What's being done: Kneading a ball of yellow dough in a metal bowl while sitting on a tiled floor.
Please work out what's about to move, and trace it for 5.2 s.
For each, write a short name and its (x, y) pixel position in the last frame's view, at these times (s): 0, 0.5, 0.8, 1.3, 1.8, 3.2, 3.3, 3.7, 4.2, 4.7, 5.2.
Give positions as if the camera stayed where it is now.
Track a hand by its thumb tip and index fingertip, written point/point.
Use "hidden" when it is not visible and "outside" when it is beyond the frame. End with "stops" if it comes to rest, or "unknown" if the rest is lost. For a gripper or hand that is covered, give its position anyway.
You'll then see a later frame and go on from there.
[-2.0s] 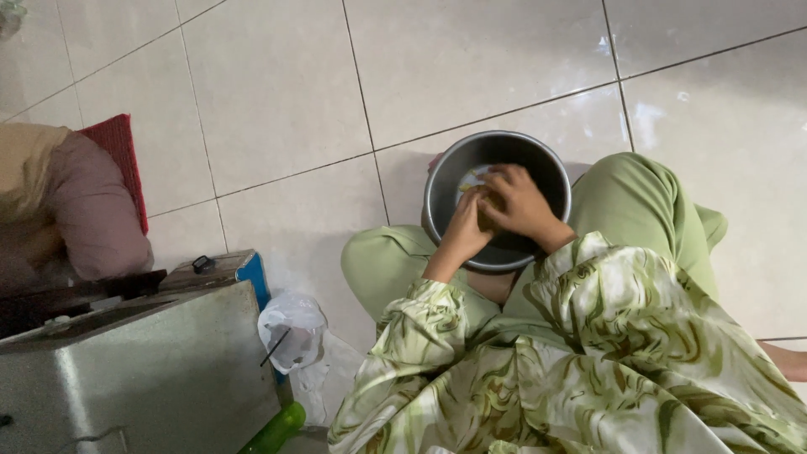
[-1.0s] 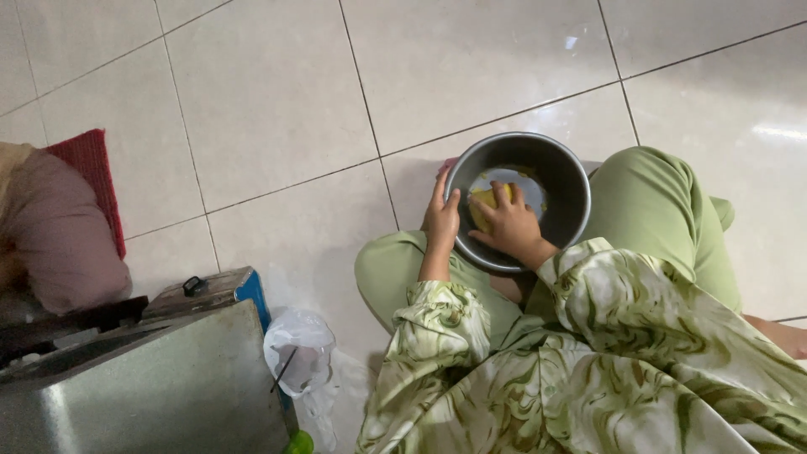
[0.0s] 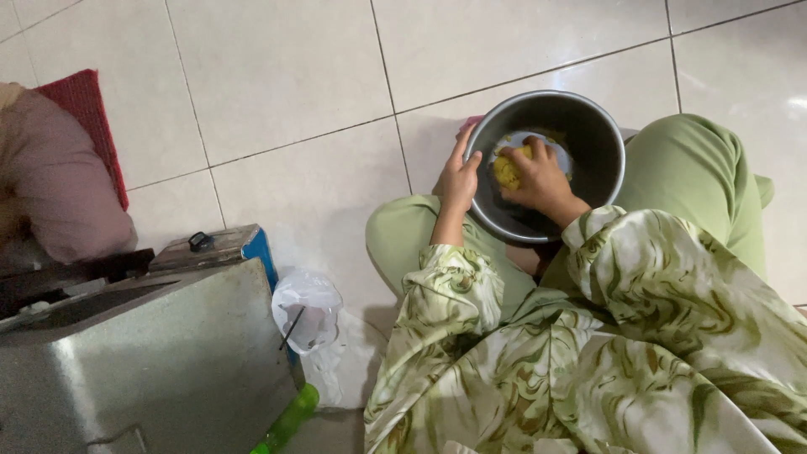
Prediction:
yellow dough ball: (512, 168) (506, 178) (509, 166) (513, 171) (523, 159) (508, 159) (506, 145) (547, 131) (525, 165) (524, 147) (523, 138)
metal bowl: (543, 166) (539, 166) (539, 166) (541, 163) (541, 164) (544, 160) (547, 161) (547, 150) stops
right hand: (505, 193)/(503, 150) (504, 211)/(489, 173) (501, 195)/(500, 147) (513, 206)/(503, 154) (521, 194)/(514, 140) (522, 193)/(501, 153) (522, 178)/(493, 148) (562, 164)/(539, 126) (517, 196)/(521, 150) (523, 185)/(517, 139) (513, 168)/(522, 125)

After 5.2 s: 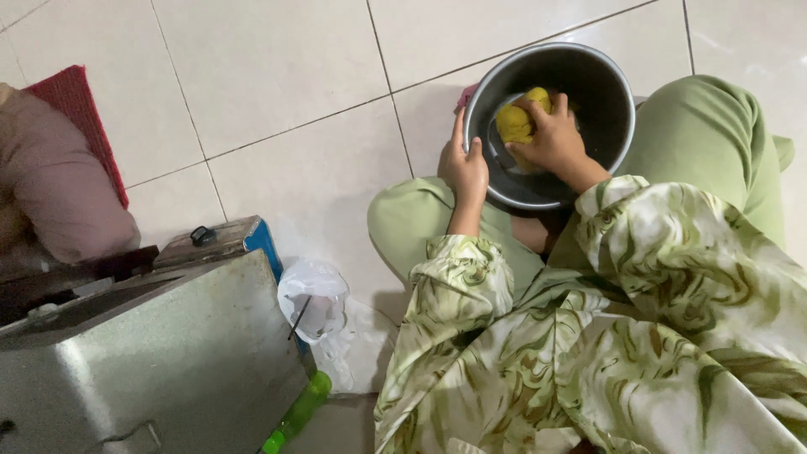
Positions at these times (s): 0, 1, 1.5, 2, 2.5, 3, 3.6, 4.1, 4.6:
yellow dough ball: (521, 117) (519, 135) (508, 136) (513, 135) (535, 151) (524, 145) (530, 150) (518, 159) (525, 147)
right hand: (511, 149)/(519, 103) (553, 172)/(554, 166) (515, 130)/(510, 119) (503, 137)/(521, 95) (564, 174)/(542, 120) (525, 174)/(513, 128) (540, 180)/(524, 134) (516, 187)/(508, 141) (530, 176)/(510, 143)

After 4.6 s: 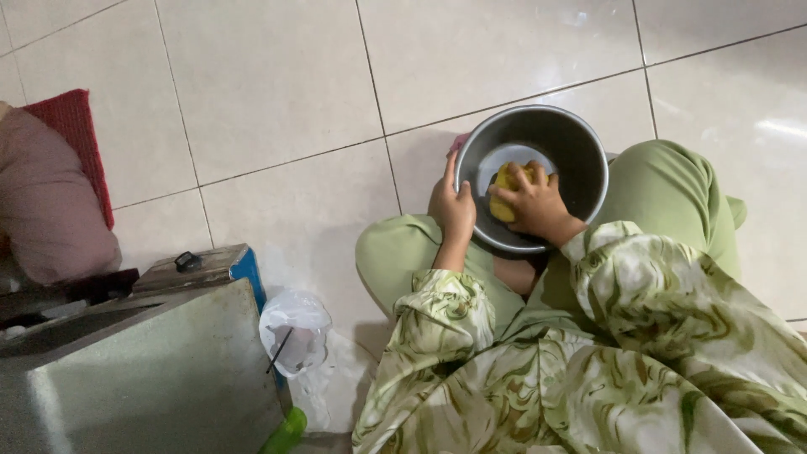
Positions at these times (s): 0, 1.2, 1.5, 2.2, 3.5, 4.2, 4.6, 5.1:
yellow dough ball: (511, 193) (497, 179) (505, 187) (507, 192) (520, 178) (527, 166) (519, 169) (515, 196)
right hand: (515, 220)/(497, 188) (497, 206)/(490, 164) (507, 218)/(495, 175) (510, 220)/(518, 157) (510, 209)/(511, 173) (524, 201)/(533, 139) (513, 201)/(513, 156) (499, 208)/(512, 173)

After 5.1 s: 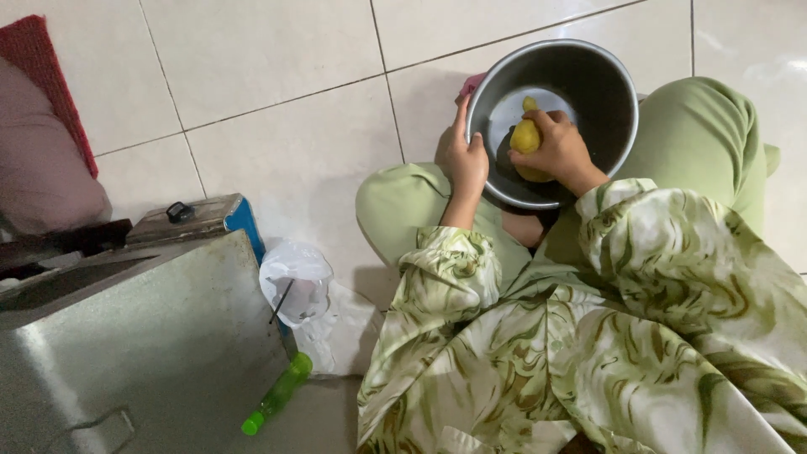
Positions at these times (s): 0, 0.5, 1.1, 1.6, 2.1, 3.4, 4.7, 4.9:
yellow dough ball: (530, 143) (534, 103) (534, 124) (518, 127) (532, 116) (521, 119) (518, 143) (513, 137)
right hand: (510, 157)/(527, 116) (524, 109)/(539, 68) (529, 139)/(530, 96) (511, 157)/(518, 106) (524, 149)/(527, 95) (524, 153)/(518, 108) (522, 177)/(515, 133) (513, 165)/(508, 121)

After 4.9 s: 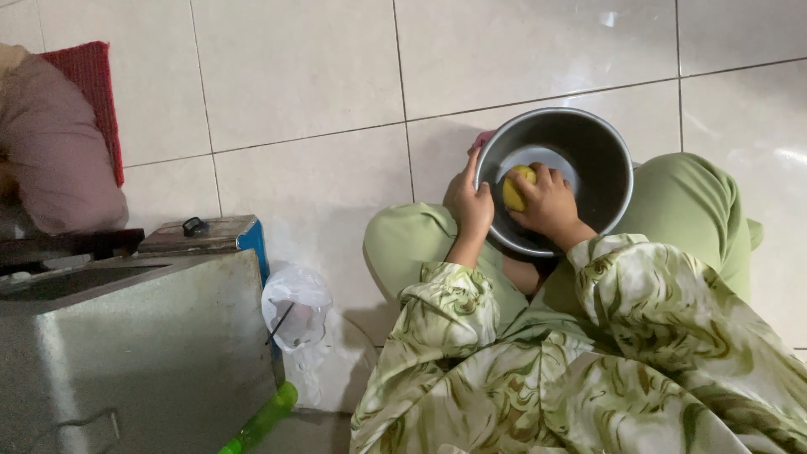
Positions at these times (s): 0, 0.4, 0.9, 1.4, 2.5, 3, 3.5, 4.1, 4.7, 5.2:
yellow dough ball: (518, 188) (544, 169) (520, 178) (540, 155) (521, 197) (529, 158) (514, 191) (528, 187) (544, 164) (518, 178)
right hand: (516, 214)/(514, 174) (536, 197)/(541, 156) (512, 205)/(517, 161) (534, 175)/(542, 137) (524, 219)/(514, 182) (526, 180)/(532, 137) (509, 213)/(518, 168) (521, 221)/(518, 170) (536, 194)/(543, 154) (513, 210)/(514, 161)

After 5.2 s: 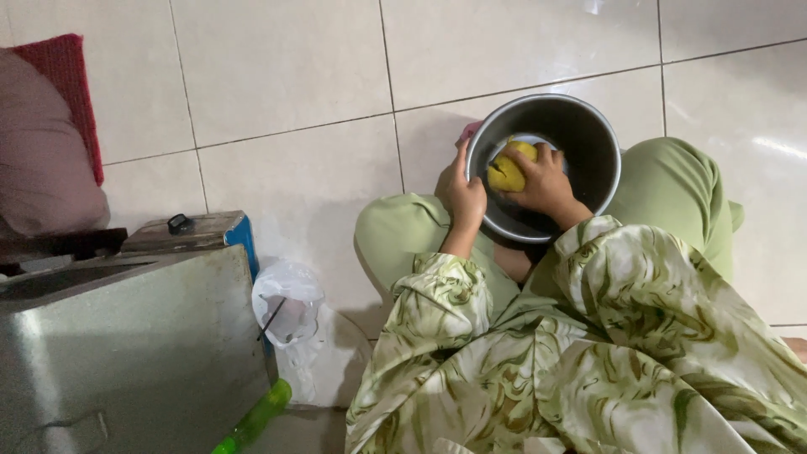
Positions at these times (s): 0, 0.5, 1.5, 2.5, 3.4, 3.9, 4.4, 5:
yellow dough ball: (511, 168) (519, 178) (519, 157) (520, 164) (527, 165) (519, 160) (529, 138) (521, 173)
right hand: (506, 199)/(507, 150) (521, 210)/(521, 169) (505, 183)/(522, 141) (508, 171)/(528, 129) (525, 156)/(535, 143) (514, 184)/(509, 139) (525, 153)/(535, 102) (520, 199)/(510, 157)

